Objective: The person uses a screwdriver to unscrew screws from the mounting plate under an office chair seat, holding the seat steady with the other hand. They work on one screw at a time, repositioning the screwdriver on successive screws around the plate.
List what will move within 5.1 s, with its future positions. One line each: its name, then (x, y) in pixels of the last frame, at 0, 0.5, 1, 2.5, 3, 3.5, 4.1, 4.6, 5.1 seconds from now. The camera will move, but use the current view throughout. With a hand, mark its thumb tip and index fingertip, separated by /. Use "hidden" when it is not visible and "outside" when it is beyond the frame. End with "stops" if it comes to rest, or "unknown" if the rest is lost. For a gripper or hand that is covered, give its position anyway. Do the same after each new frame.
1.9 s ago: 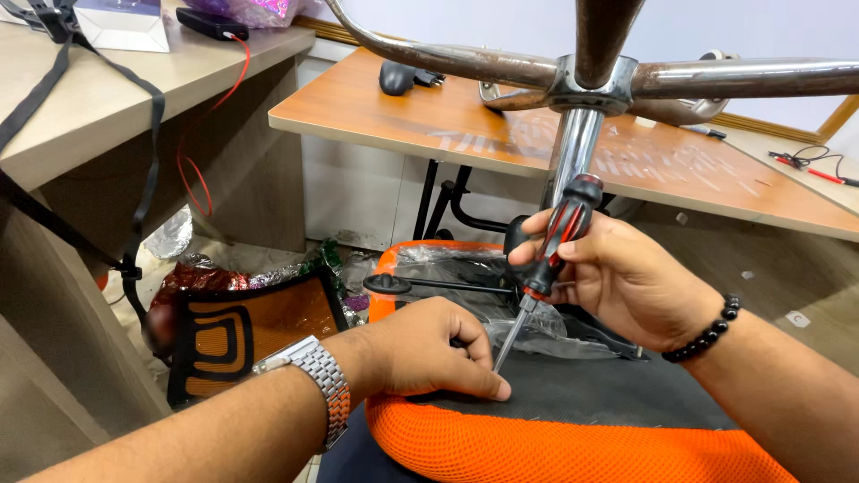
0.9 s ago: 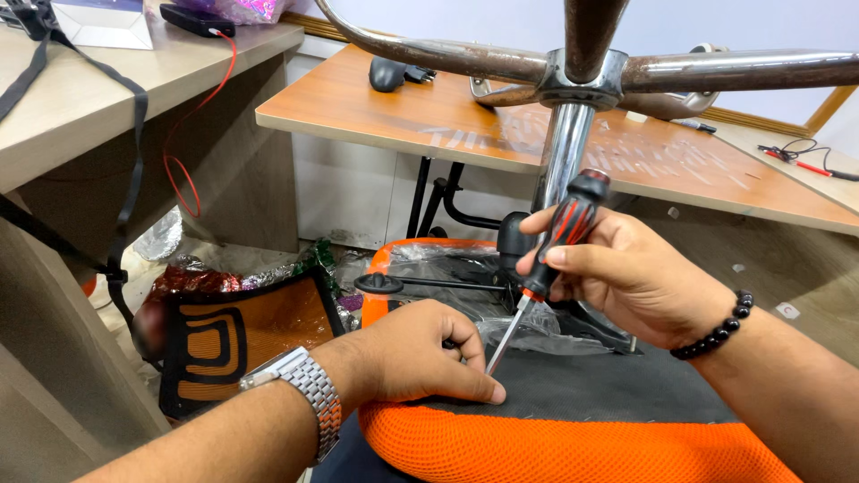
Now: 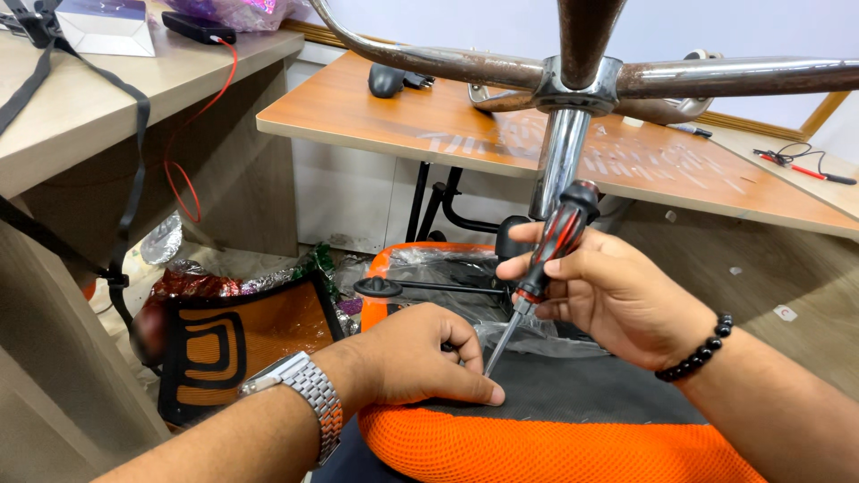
right hand: (552, 258)/(515, 234) (552, 256)/(527, 246) (545, 253)/(523, 256) (527, 250)/(516, 262) (521, 249)/(516, 251) (533, 243)/(518, 251) (547, 257)/(525, 237) (531, 240)/(523, 247) (546, 261)/(527, 233)

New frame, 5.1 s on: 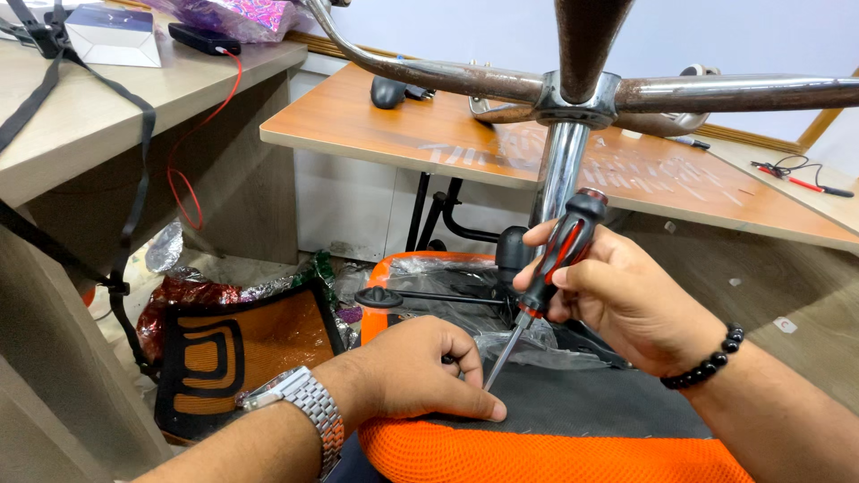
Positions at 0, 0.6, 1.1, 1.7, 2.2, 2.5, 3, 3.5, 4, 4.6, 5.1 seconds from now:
black and red screwdriver: (546, 279) (551, 278) (559, 281) (622, 289) (650, 257) (613, 275) (586, 274) (580, 273) (541, 255) (528, 250) (536, 254)
left hand: (497, 420)/(463, 405) (496, 419)/(462, 404) (497, 423)/(461, 405) (488, 386)/(476, 335) (476, 360)/(496, 357) (521, 356)/(483, 383) (497, 364)/(485, 351) (503, 357)/(497, 355) (501, 358)/(496, 354) (498, 360)/(498, 354) (503, 361)/(503, 354)
right hand: (550, 271)/(531, 243) (565, 264)/(542, 252) (566, 248)/(553, 250) (623, 248)/(611, 242) (677, 222)/(672, 219) (616, 255)/(612, 246) (588, 248)/(585, 241) (576, 251)/(575, 242) (533, 244)/(542, 227) (527, 238)/(530, 217) (527, 231)/(524, 224)

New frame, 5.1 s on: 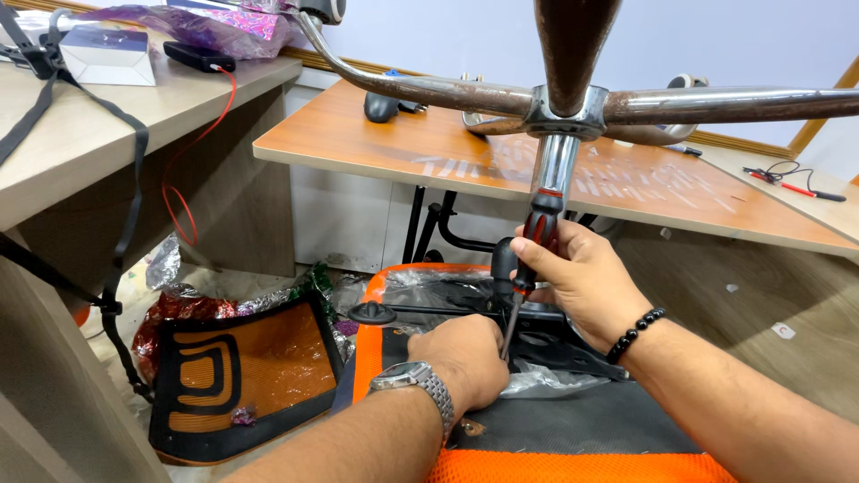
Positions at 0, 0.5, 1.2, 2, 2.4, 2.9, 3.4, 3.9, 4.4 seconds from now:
right hand: (519, 241)/(517, 234) (521, 239)/(527, 231) (525, 252)/(532, 228) (553, 196)/(532, 219) (568, 183)/(525, 239) (575, 186)/(522, 249) (548, 169)/(531, 187) (549, 181)/(535, 206) (512, 220)/(552, 231)

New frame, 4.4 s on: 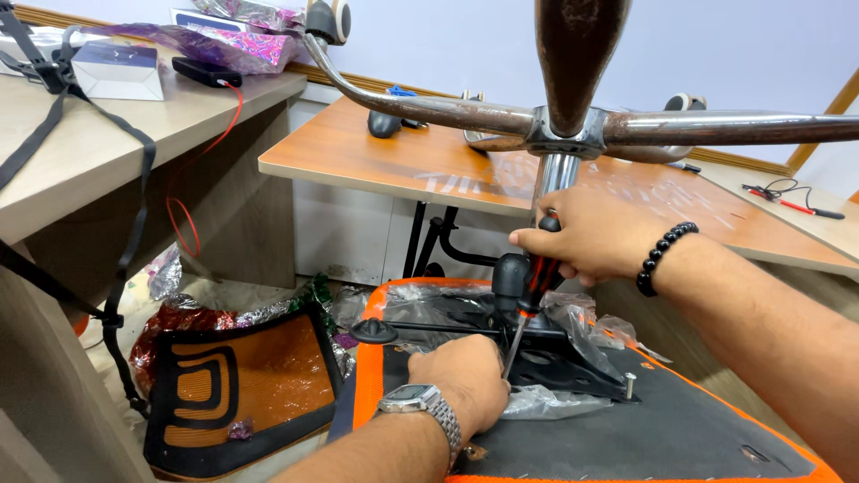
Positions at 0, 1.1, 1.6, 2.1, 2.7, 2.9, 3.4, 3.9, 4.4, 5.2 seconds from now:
black and red screwdriver: (533, 288) (509, 283) (530, 286) (551, 296) (554, 294) (549, 292) (527, 289) stops
right hand: (514, 237)/(553, 248) (497, 250)/(499, 203) (552, 232)/(531, 216) (582, 210)/(562, 241) (586, 209)/(568, 247) (580, 208)/(562, 246) (548, 198)/(533, 231) (555, 195)/(526, 233) (569, 198)/(523, 241) (578, 202)/(520, 254)

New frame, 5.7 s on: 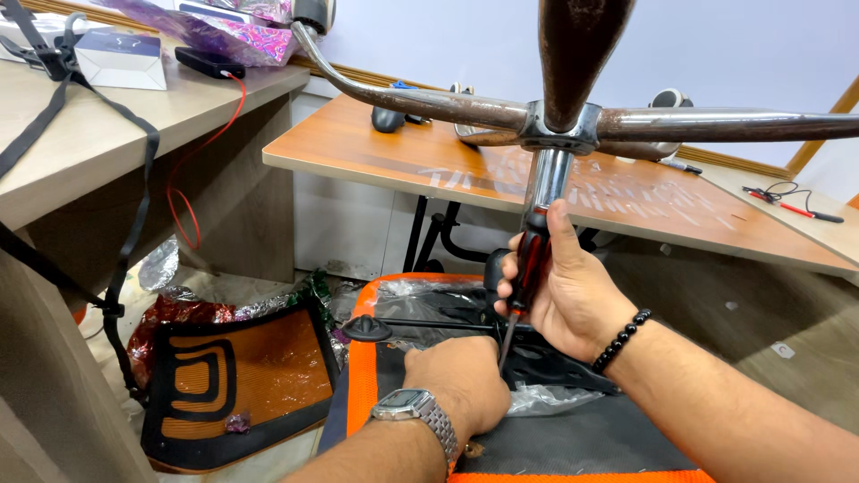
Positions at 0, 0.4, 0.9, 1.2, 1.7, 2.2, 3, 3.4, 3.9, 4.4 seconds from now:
left hand: (488, 387)/(489, 383) (486, 387)/(489, 381) (491, 385)/(492, 377) (511, 372)/(493, 377) (509, 371)/(496, 376) (506, 381)/(495, 374) stops
right hand: (567, 205)/(517, 251) (572, 200)/(521, 245) (567, 207)/(512, 246) (566, 210)/(507, 248) (572, 246)/(538, 262) (538, 256)/(538, 236) (531, 247)/(557, 212) (551, 240)/(547, 214) (520, 246)/(543, 243) (523, 244)/(540, 238)

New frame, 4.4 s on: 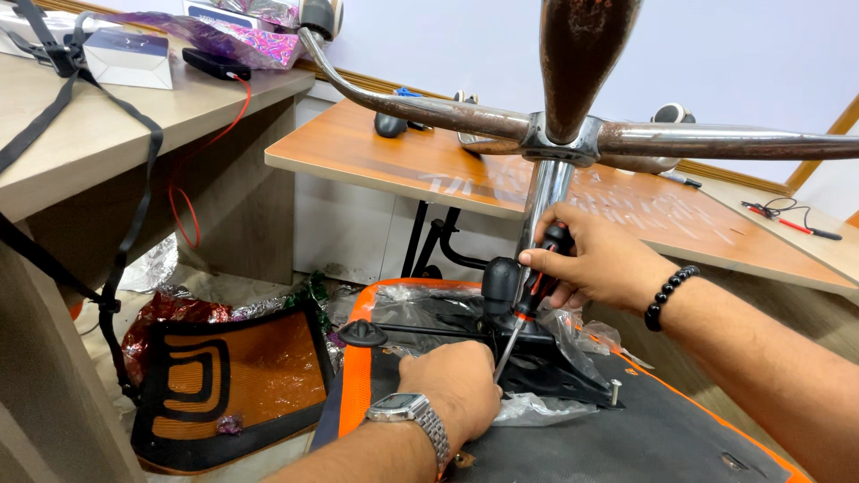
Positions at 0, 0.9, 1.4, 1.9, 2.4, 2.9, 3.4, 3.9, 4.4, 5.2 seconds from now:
black and red screwdriver: (532, 294) (535, 294) (533, 297) (533, 295) (530, 294) (523, 289) (528, 292) (535, 296) (550, 303) (570, 314)
right hand: (521, 254)/(538, 249) (524, 249)/(542, 258) (520, 259)/(553, 264) (526, 264)/(539, 262) (515, 249)/(532, 251) (534, 243)/(529, 221) (542, 244)/(547, 218) (551, 250)/(553, 230) (576, 265)/(564, 248) (606, 281)/(596, 264)

